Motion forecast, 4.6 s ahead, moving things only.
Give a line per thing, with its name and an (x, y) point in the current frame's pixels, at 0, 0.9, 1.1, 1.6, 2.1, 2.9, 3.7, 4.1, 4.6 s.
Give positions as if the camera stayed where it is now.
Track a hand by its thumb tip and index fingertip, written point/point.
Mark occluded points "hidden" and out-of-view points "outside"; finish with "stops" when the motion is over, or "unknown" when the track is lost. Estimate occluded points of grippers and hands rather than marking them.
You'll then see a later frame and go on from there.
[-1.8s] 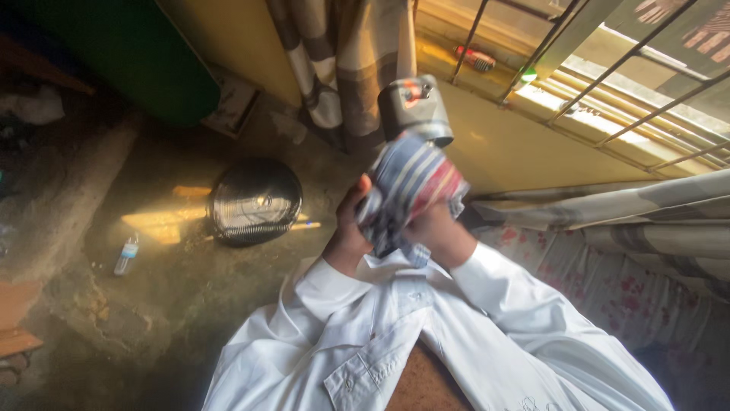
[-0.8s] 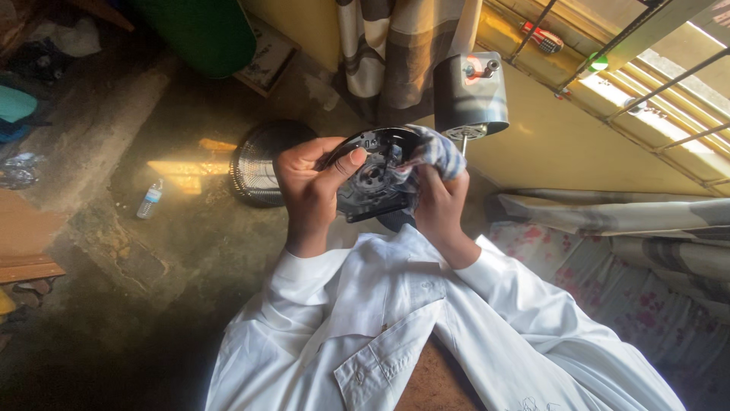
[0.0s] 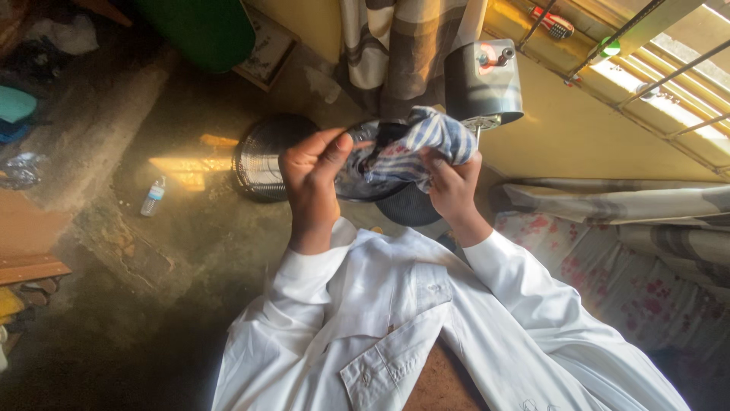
black perforated round fan motor cover: (367, 160) (389, 151) (371, 131) (390, 132) (414, 89) (418, 86) (402, 95) (373, 117) (367, 116)
blue and white checked cloth: (422, 146) (439, 166) (480, 168) (456, 89) (414, 147) (462, 149) (411, 138) (401, 131) (408, 121)
left hand: (344, 136)/(354, 128) (345, 132)/(373, 105) (347, 132)/(343, 99) (344, 141)/(393, 129) (329, 153)/(397, 143) (376, 95)/(370, 62) (345, 148)/(395, 104) (323, 148)/(363, 79) (334, 160)/(335, 67)
right hand: (427, 150)/(427, 126) (430, 206)/(423, 187) (490, 185)/(488, 163) (396, 149)/(397, 129) (383, 190)/(380, 143) (453, 153)/(457, 128) (381, 188)/(377, 156) (383, 181)/(377, 139) (389, 157)/(385, 133)

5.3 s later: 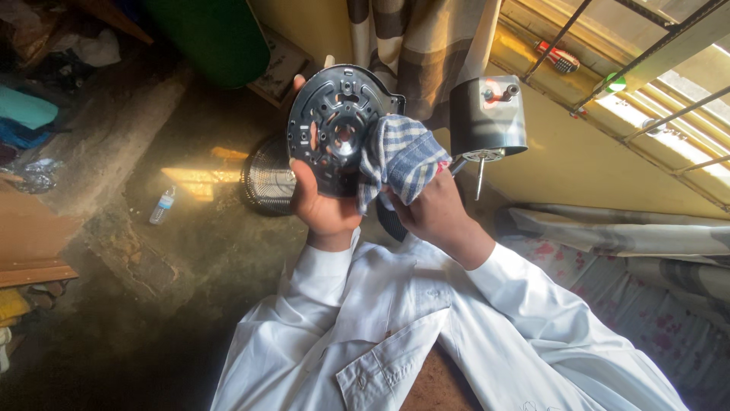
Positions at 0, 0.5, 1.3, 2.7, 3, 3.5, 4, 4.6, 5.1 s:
black perforated round fan motor cover: (342, 131) (359, 137) (367, 129) (366, 130) (360, 127) (395, 145) (386, 139) (340, 148) (374, 165)
blue and white checked cloth: (401, 158) (394, 167) (388, 182) (428, 138) (407, 166) (386, 200) (431, 166) (460, 168) (430, 104)
left hand: (290, 166)/(304, 90) (309, 168)/(353, 128) (290, 148)/(330, 89) (351, 165)/(351, 114) (330, 161)/(326, 103) (337, 162)/(366, 108) (361, 173)/(354, 120) (340, 182)/(322, 137) (392, 219)/(396, 210)
right hand: (387, 191)/(383, 164) (375, 209)/(369, 174) (365, 225)/(362, 173) (399, 152)/(401, 130) (390, 189)/(392, 167) (363, 222)/(357, 196) (390, 189)/(406, 160) (419, 183)/(440, 156) (367, 184)/(376, 138)

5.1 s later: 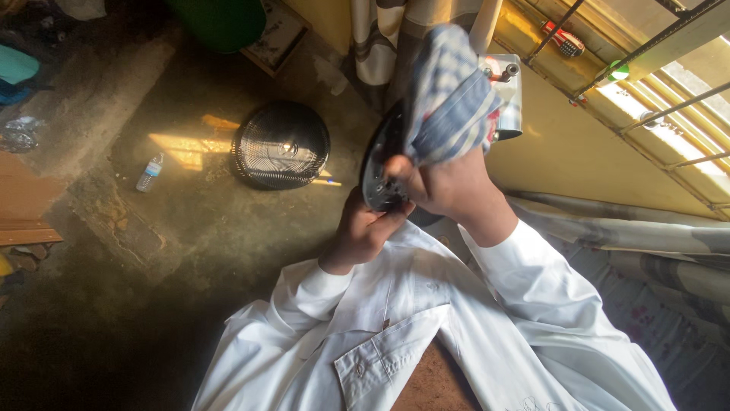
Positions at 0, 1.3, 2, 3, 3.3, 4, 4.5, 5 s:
black perforated round fan motor cover: (386, 158) (414, 112) (407, 128) (411, 129) (399, 147) (388, 147) (407, 132) (399, 135)
blue and white checked cloth: (451, 100) (409, 203) (419, 181) (454, 154) (434, 153) (425, 141) (448, 138) (455, 135)
left hand: (398, 213)/(403, 205) (408, 163)/(419, 117) (386, 161)/(405, 124) (404, 170)/(396, 137) (396, 154)/(393, 133) (384, 156)/(388, 145) (394, 151)/(393, 129) (393, 178)/(388, 124)
right hand: (378, 178)/(391, 131) (414, 172)/(404, 138) (400, 186)/(388, 164) (429, 166)/(430, 140) (421, 168)/(419, 140) (409, 180)/(402, 141) (435, 160)/(430, 126) (440, 160)/(431, 133)

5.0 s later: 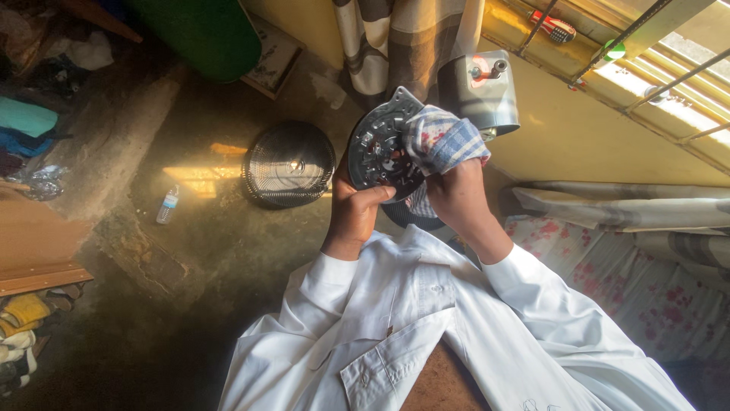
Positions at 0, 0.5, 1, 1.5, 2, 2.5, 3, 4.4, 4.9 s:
black perforated round fan motor cover: (389, 148) (384, 166) (377, 156) (379, 156) (373, 153) (366, 170) (377, 153) (367, 148) (369, 161)
blue and white checked cloth: (443, 142) (418, 134) (417, 147) (418, 149) (413, 153) (402, 159) (434, 144) (420, 126) (403, 135)
left hand: (388, 189)/(377, 139) (386, 187)/(372, 145) (386, 178)/(382, 164) (388, 173)/(387, 163) (378, 172)/(380, 166) (358, 160)/(354, 149) (362, 176)/(352, 141) (356, 173)/(347, 149) (379, 170)/(379, 158)
right hand: (431, 166)/(419, 142) (412, 172)/(397, 148) (397, 177)/(387, 154) (401, 172)/(394, 148) (399, 180)/(389, 157) (393, 192)/(376, 169) (421, 167)/(412, 148) (398, 149)/(400, 124) (404, 170)/(387, 151)

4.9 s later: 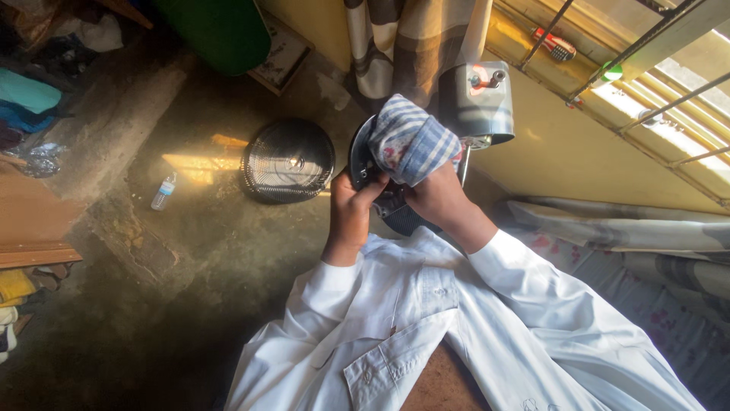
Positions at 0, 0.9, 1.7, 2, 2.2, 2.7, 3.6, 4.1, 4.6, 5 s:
black perforated round fan motor cover: (374, 166) (388, 159) (386, 163) (380, 153) (384, 126) (385, 128) (389, 167) (377, 157) (393, 168) (376, 157)
blue and white checked cloth: (411, 142) (437, 144) (430, 165) (428, 166) (416, 170) (429, 173) (447, 175) (435, 178) (436, 176) (430, 186)
left hand: (383, 175)/(384, 163) (381, 177)/(383, 159) (362, 154)/(380, 151) (339, 136)/(353, 156) (344, 150)/(360, 146) (350, 170)/(371, 154) (354, 167)/(358, 192) (341, 155)/(353, 169) (369, 172)/(371, 185) (339, 163)/(354, 170)
right hand: (408, 177)/(393, 156) (423, 176)/(415, 151) (422, 194)/(410, 169) (424, 202)/(402, 181) (403, 202)/(387, 176) (404, 197)/(394, 168) (425, 204)/(406, 180) (429, 191)/(419, 165) (419, 194)/(414, 170) (421, 197)/(415, 174)

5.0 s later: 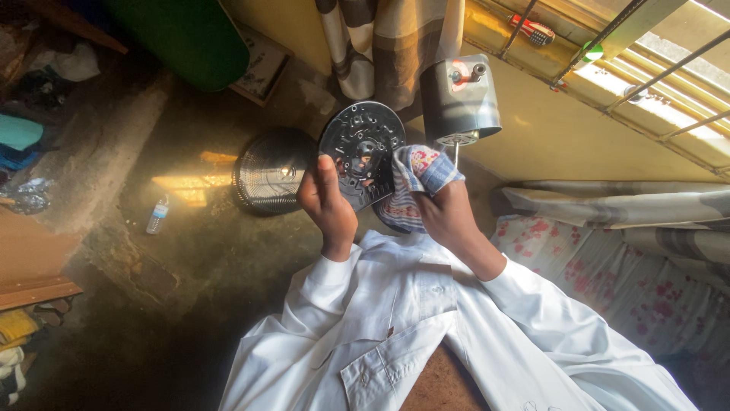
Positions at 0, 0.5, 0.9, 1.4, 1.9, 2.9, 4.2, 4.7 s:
black perforated round fan motor cover: (363, 153) (377, 156) (375, 146) (366, 144) (356, 132) (346, 124) (353, 118) (353, 133)
blue and white checked cloth: (420, 178) (416, 163) (413, 159) (418, 168) (410, 163) (393, 192) (399, 188) (403, 192)
left hand: (324, 162)/(341, 168) (353, 171)/(362, 174) (349, 161)/(362, 163) (335, 149)/(349, 151) (318, 140)/(338, 143) (298, 151)/(322, 144) (306, 146)/(332, 141) (308, 155)/(332, 153)
right hand: (412, 190)/(403, 166) (403, 179)/(397, 165) (406, 173)/(398, 164) (412, 189)/(391, 164) (402, 188)/(382, 165) (385, 217)/(371, 191) (385, 213)/(380, 189) (399, 215)/(392, 194)

